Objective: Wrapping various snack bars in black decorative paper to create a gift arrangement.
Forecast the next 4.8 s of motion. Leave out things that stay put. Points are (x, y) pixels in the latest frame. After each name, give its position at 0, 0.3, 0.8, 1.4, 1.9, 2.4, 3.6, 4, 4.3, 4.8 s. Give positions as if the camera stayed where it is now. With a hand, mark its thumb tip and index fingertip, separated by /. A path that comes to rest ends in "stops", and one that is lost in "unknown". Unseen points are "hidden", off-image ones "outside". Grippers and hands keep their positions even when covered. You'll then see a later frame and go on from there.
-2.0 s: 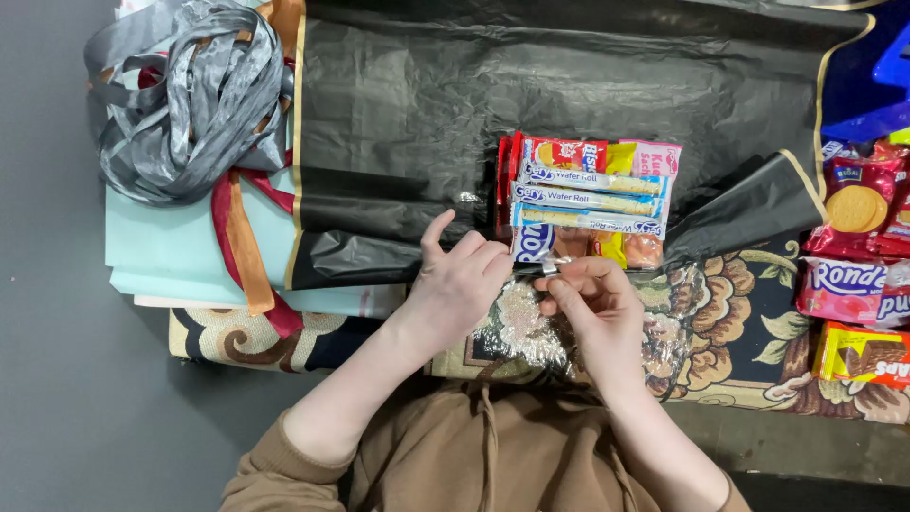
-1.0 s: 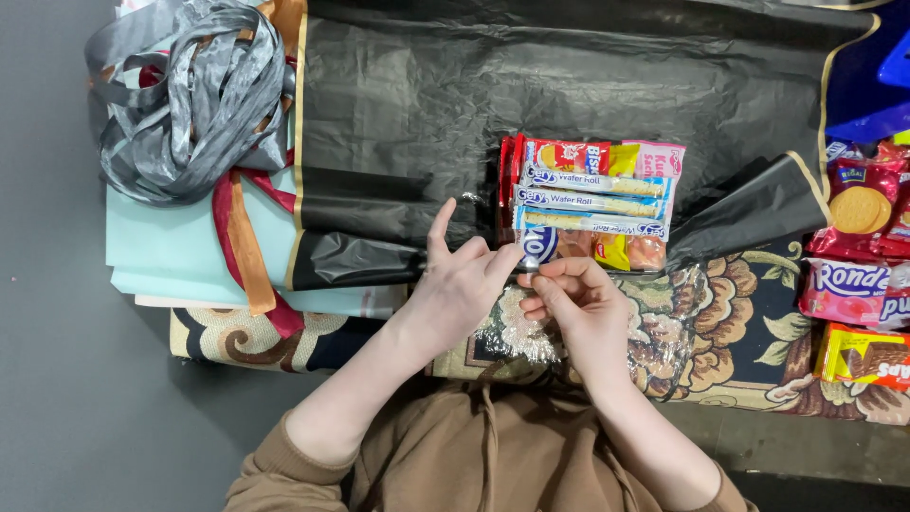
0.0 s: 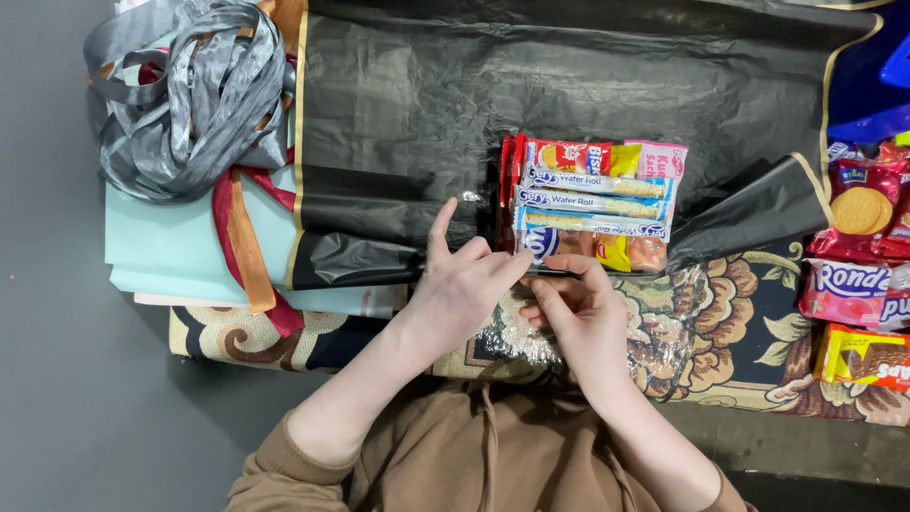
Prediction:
left hand: (500, 262)/(528, 257) (501, 261)/(528, 256) (479, 231)/(496, 224) (497, 232)/(498, 234) (509, 236)/(500, 222) (509, 232)/(495, 238) (497, 172)/(515, 161) (505, 169)/(510, 165) (500, 173)/(498, 154) (501, 180)/(502, 163)
right hand: (535, 285)/(548, 262) (540, 298)/(545, 266) (540, 272)/(532, 262) (539, 275)/(531, 263) (539, 277)/(530, 262) (535, 280)/(528, 265) (579, 268)/(570, 257) (575, 269)/(568, 259) stops

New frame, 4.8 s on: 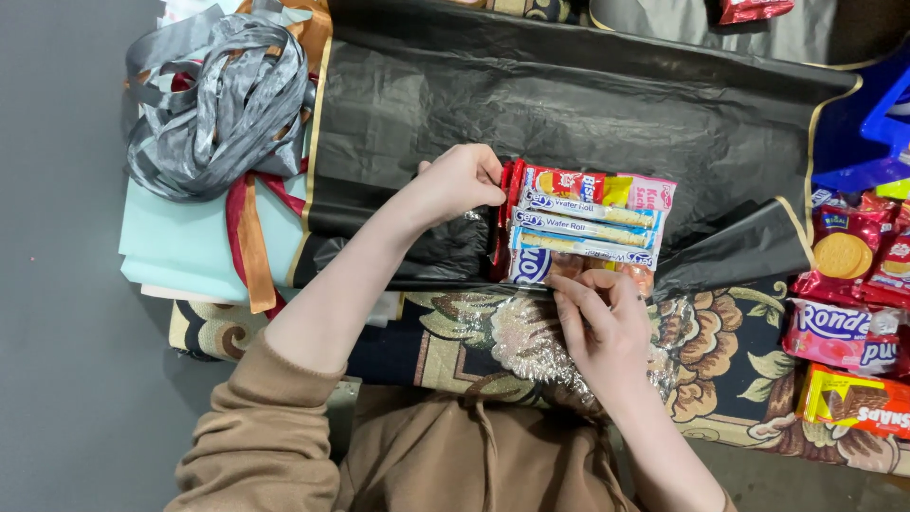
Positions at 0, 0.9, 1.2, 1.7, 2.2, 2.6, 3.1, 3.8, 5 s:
black wrapping paper with gold trim: (563, 154) (559, 156) (559, 156) (552, 155) (554, 151) (550, 151) (548, 150) (542, 151) (550, 153)
left hand: (502, 200)/(504, 185) (479, 199)/(496, 179) (469, 324)/(488, 312) (462, 319)/(476, 289) (338, 282)/(358, 262) (274, 259)/(299, 265) (311, 275)/(323, 274) (453, 331)/(474, 297) (375, 257)/(376, 240)
right hand: (564, 290)/(556, 279) (705, 275)/(705, 258) (663, 279)/(664, 264) (489, 290)/(512, 279) (476, 288)/(495, 285) (476, 290)/(494, 288) (475, 289)/(495, 288) (483, 293)/(498, 285) (483, 293)/(495, 278)

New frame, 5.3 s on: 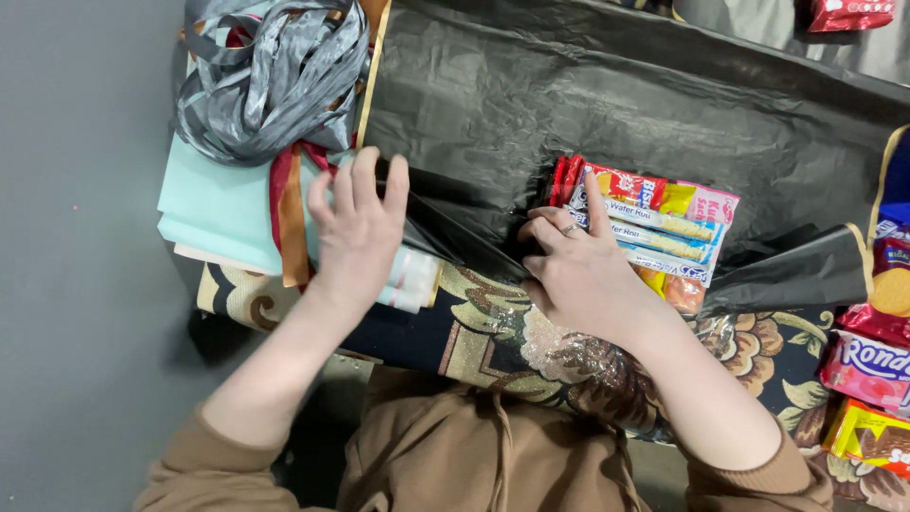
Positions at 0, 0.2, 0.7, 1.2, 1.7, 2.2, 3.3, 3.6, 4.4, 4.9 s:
left hand: (385, 180)/(400, 160) (469, 272)/(474, 270) (504, 309)/(510, 277) (510, 304)/(515, 271) (516, 300)/(515, 270) (516, 287)/(513, 259) (514, 262)/(524, 248) (456, 224)/(465, 201) (525, 275)/(525, 247) (520, 271)/(523, 238)
right hand: (522, 286)/(534, 272) (521, 286)/(535, 272) (526, 289)/(538, 272) (533, 295)/(537, 275) (538, 280)/(545, 267) (533, 283)/(533, 261) (537, 301)/(526, 281) (540, 303)/(522, 276) (739, 250)/(730, 231) outside

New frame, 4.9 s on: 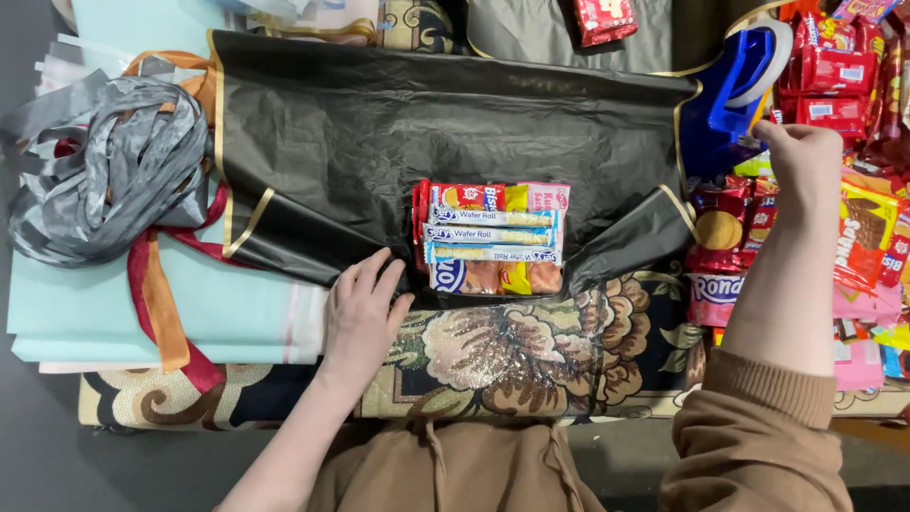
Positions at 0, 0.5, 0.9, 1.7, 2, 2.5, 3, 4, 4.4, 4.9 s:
piece of clear tape: hidden (755, 144) (739, 166) (544, 271) (377, 309) (372, 308) (378, 323) (389, 352) (447, 344) hidden
left hand: (407, 295)/(399, 264) (408, 298)/(395, 260) (408, 295)/(396, 260) (380, 300)/(390, 267) (373, 297)/(381, 256) (346, 283)/(387, 256) (369, 287)/(392, 266) (385, 259)/(393, 258) (397, 272)/(391, 252) (411, 278)/(404, 267)
right hand: (754, 123)/(756, 129) (773, 137)/(777, 154) (746, 156)/(745, 161) (560, 264)/(545, 223) (406, 326)/(396, 277) (381, 333)/(372, 312) (373, 308)/(370, 279) (413, 368)/(393, 357) (466, 340)/(449, 345) (548, 269)/(534, 264)

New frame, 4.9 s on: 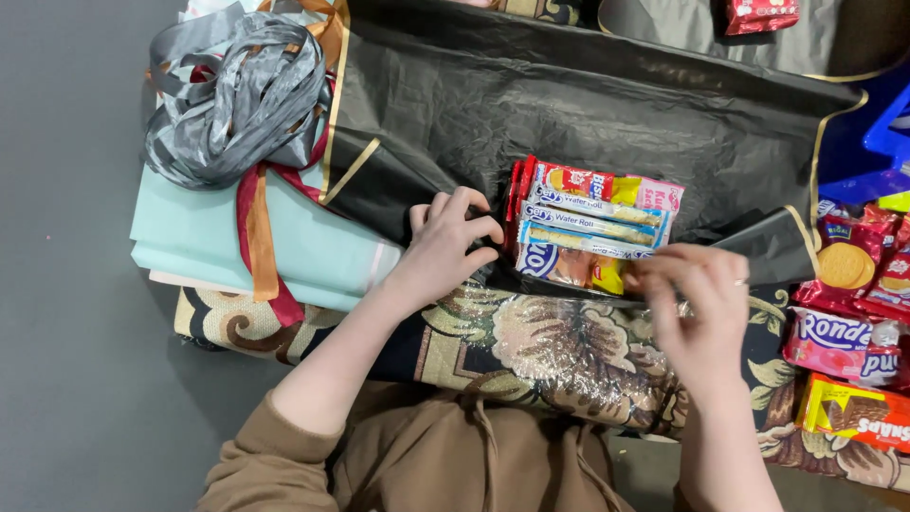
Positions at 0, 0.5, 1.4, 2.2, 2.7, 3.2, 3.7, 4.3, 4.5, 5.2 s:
left hand: (494, 255)/(491, 243) (500, 258)/(488, 261) (460, 230)/(463, 228) (455, 236)/(450, 223) (489, 259)/(490, 241) (495, 261)/(485, 258) (491, 260)/(489, 260) (484, 263)/(485, 260) (491, 260)/(485, 260) (503, 258)/(494, 256)
right hand: (653, 272)/(641, 264) (551, 285)/(550, 275) (507, 239)/(514, 234) (461, 232)/(465, 225) (505, 246)/(512, 231) (516, 258)/(522, 242) (493, 245)/(503, 229) (490, 237)/(500, 223) (492, 229)/(499, 220) (551, 219)/(563, 200)

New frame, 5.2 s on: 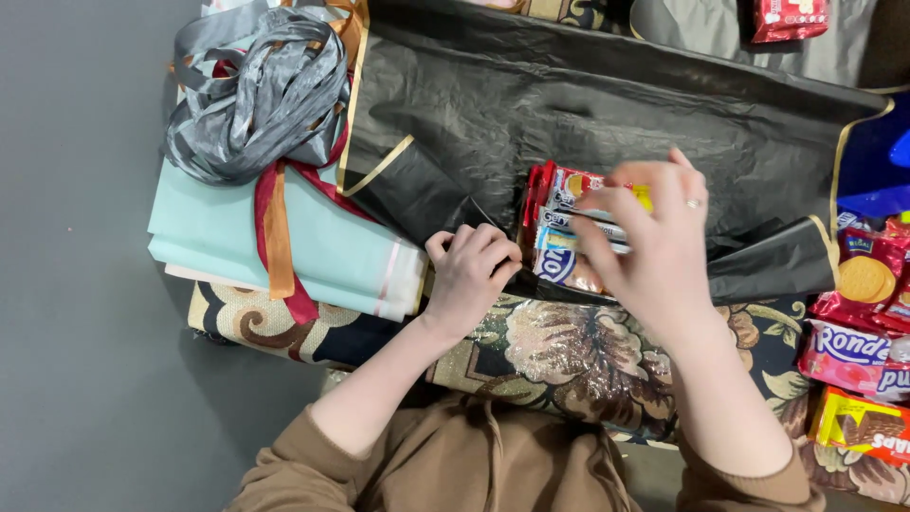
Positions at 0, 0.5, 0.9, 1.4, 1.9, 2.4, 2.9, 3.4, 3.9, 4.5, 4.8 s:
black wrapping paper with gold trim: (591, 156) (592, 160) (594, 162) (596, 162) (592, 162) (591, 158) (586, 159) (608, 204) (601, 227) (606, 173) (599, 154)
left hand: (519, 261)/(510, 259) (513, 270)/(525, 259) (514, 265)/(522, 264) (526, 273)/(531, 251) (588, 211)/(611, 181) (629, 236)/(631, 194) (581, 263)/(592, 251) (511, 234)/(519, 216) (535, 305)/(546, 299) (569, 341)/(572, 313) (563, 336)/(563, 313)
right hand: (572, 224)/(586, 206) (710, 302)/(712, 284) (713, 287)/(698, 278) (702, 282)/(690, 268) (705, 272)/(688, 239) (713, 244)/(722, 218) (686, 85)/(696, 42) (740, 221)/(736, 212) (673, 293)/(676, 290) (725, 200)/(732, 160) (715, 145)/(759, 139)

